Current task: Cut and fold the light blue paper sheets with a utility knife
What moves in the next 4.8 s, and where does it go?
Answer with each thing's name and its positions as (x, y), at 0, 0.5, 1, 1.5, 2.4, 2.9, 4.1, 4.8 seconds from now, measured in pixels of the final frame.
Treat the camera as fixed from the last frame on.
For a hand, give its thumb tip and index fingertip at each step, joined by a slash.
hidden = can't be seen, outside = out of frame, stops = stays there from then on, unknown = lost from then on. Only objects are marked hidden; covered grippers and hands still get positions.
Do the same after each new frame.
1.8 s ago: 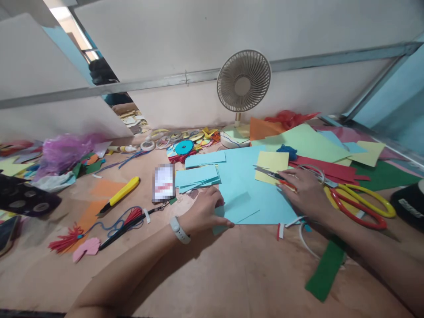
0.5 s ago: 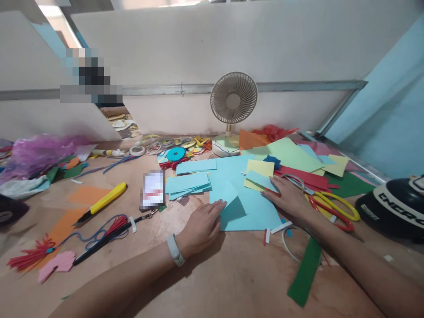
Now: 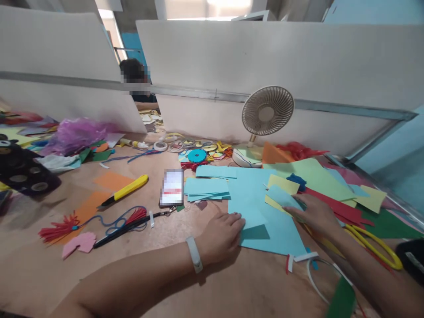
small light blue paper strip: (282, 198) (246, 173) (223, 173) stops
folded light blue paper piece: (249, 225) (250, 218) (249, 219) (257, 211) (241, 241) (244, 246) (243, 234) (242, 235)
left hand: (238, 234)/(245, 225) (238, 236)/(246, 226) (241, 230)/(246, 224) (240, 209)/(243, 211) (229, 284)/(245, 245) (231, 271)/(247, 256) (247, 299)/(250, 247) (248, 295)/(250, 246)
right hand: (285, 204)/(291, 198) (247, 179)/(250, 170) (230, 170)/(227, 161) (283, 231)/(282, 211) (273, 252)/(256, 253) (273, 259)/(252, 251) (259, 233)/(267, 240) (260, 233)/(268, 240)

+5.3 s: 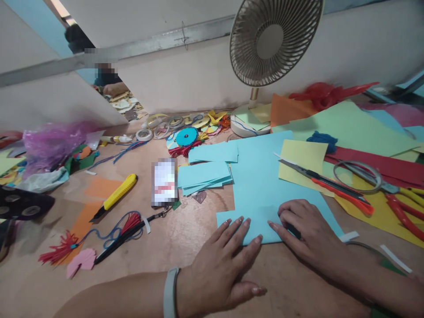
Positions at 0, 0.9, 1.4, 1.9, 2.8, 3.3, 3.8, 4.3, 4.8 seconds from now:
red and black utility knife: (324, 182) (324, 182) (324, 182) (324, 182) (324, 182) (324, 182) (324, 182) (310, 174) (315, 171)
folded light blue paper piece: (251, 225) (254, 228) (261, 227) (261, 235) (258, 257) (264, 247) (264, 247) (256, 246) (258, 229)
dark green strip: outside outside outside outside outside outside (390, 290) (379, 244) (384, 245)
left hand: (265, 301)/(263, 240) (266, 309)/(262, 240) (264, 301)/(265, 240) (258, 306)/(260, 241) outside/(233, 251) outside/(238, 256) outside/(242, 258) (236, 258)/(231, 221) (260, 249)/(241, 208)
right hand: (275, 222)/(282, 229) (281, 221)/(284, 228) (281, 220)/(286, 227) (283, 315)/(254, 238) outside/(248, 242) outside/(276, 238) (328, 277)/(309, 232) (325, 186)/(316, 169) (325, 184)/(316, 172)

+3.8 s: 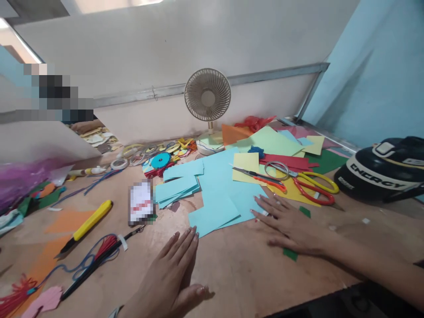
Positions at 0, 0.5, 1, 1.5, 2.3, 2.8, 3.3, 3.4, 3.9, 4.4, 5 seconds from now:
red and black utility knife: (260, 178) (252, 175) (255, 172) (256, 174) (255, 174) (252, 172) (239, 198) (240, 199) (246, 204) (246, 205) (248, 207)
folded light blue paper piece: (214, 215) (208, 220) (212, 212) (213, 210) (209, 211) (205, 212) (207, 206) (208, 206) (212, 210) stops
dark green strip: (296, 234) (289, 209) (278, 200) stops
left hand: (206, 295)/(204, 236) (202, 242)/(198, 217) (221, 232)/(206, 207) (219, 231)/(203, 211) (210, 223)/(202, 227) (206, 221)/(198, 226) (206, 222)/(200, 226) (206, 222)/(201, 221) (209, 240)/(220, 215) (210, 240)/(223, 224) (209, 240)/(223, 220)
right hand: (268, 242)/(253, 213) (260, 180)/(256, 171) (261, 179)/(256, 173) (262, 181)/(258, 173) (262, 183)/(259, 175) (256, 175)/(253, 175) (242, 192)/(246, 201) (242, 194)/(249, 202) (246, 206)/(252, 201) (245, 208)/(258, 207) (248, 209)/(260, 208)

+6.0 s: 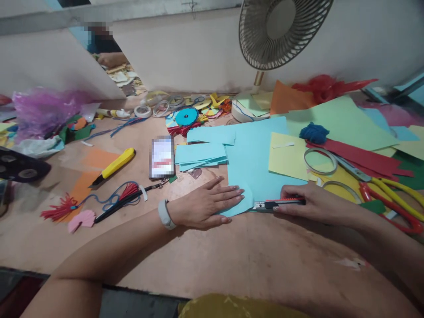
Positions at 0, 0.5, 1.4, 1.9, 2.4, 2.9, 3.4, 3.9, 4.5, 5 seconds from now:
red and black utility knife: (277, 204) (273, 208) (270, 207) (266, 208) (265, 211) (260, 212) (254, 218) (247, 222) (283, 167) (307, 162)
left hand: (230, 222)/(248, 199) (231, 221)/(247, 197) (223, 209)/(239, 193) (223, 209)/(237, 194) (223, 209)/(238, 194) (223, 209)/(238, 194) (223, 209)/(236, 193) (223, 209)/(236, 194) (223, 210)/(238, 196) (222, 207)/(242, 193)
right hand: (275, 208)/(289, 210) (274, 218)/(281, 209) (269, 214)/(271, 208) (267, 215)/(271, 211) (263, 217)/(266, 212) (261, 218)/(262, 211) (257, 223)/(258, 217) (252, 228)/(254, 223) (285, 178)/(290, 175) (260, 180)/(260, 174)

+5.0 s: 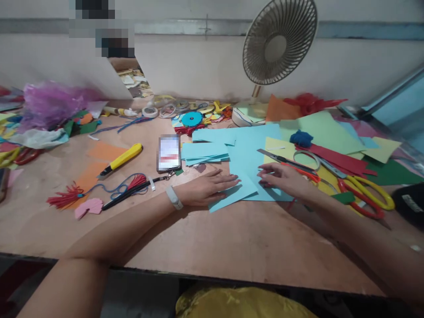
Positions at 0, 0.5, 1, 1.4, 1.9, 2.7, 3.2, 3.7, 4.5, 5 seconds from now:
folded light blue paper piece: (235, 192) (231, 190) (214, 147) (211, 140) (207, 149) (207, 149) (207, 149) hidden hidden hidden
large light blue paper sheet: (257, 163) (257, 163) (257, 163) (257, 163) (264, 163) (274, 154) (270, 155) (268, 159) (265, 164) (269, 167)
stack of light blue paper strips: (205, 153) (205, 153) (205, 153) (205, 153) (205, 153) (205, 153) (205, 153) (211, 155) (211, 148) (213, 150)
left hand: (226, 196)/(243, 184) (227, 194)/(240, 170) (203, 147)/(199, 136) (200, 149)/(201, 139) (240, 204)/(248, 180) (237, 175)/(235, 180) (239, 178)/(233, 182) (210, 167)/(214, 147) (212, 158)/(207, 151) (214, 158)/(207, 155)
right hand: (259, 173)/(258, 169) (239, 184)/(239, 169) (226, 146)/(232, 142) (219, 142)/(221, 137) (263, 166)/(266, 148) (290, 150)/(286, 145) (280, 179)/(285, 185) unknown

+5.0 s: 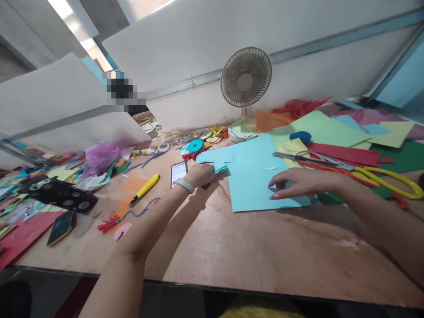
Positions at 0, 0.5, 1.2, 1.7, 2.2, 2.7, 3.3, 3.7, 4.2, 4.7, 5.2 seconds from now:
stack of light blue paper strips: (216, 169) (216, 166) (243, 180) (242, 177) (242, 175) (242, 176) (249, 165) (244, 177) (235, 165) (236, 166) (235, 169)
left hand: (217, 175)/(210, 174) (211, 173)/(210, 171) (235, 181)/(235, 177) (230, 184)/(229, 166) (228, 183)/(227, 172) (227, 180)/(226, 174) (224, 175)/(219, 158) (237, 187)/(233, 161) (234, 172)/(240, 187) (236, 173)/(238, 184) (226, 168)/(232, 177)
right hand: (272, 198)/(271, 193) (270, 197)/(270, 192) (256, 178)/(256, 181) (262, 181)/(259, 171) (261, 180)/(257, 171) (259, 178)/(258, 172) (260, 171)/(256, 171) (262, 186)/(244, 183) (247, 156)/(256, 170) (245, 163)/(258, 174) (251, 158)/(247, 170)

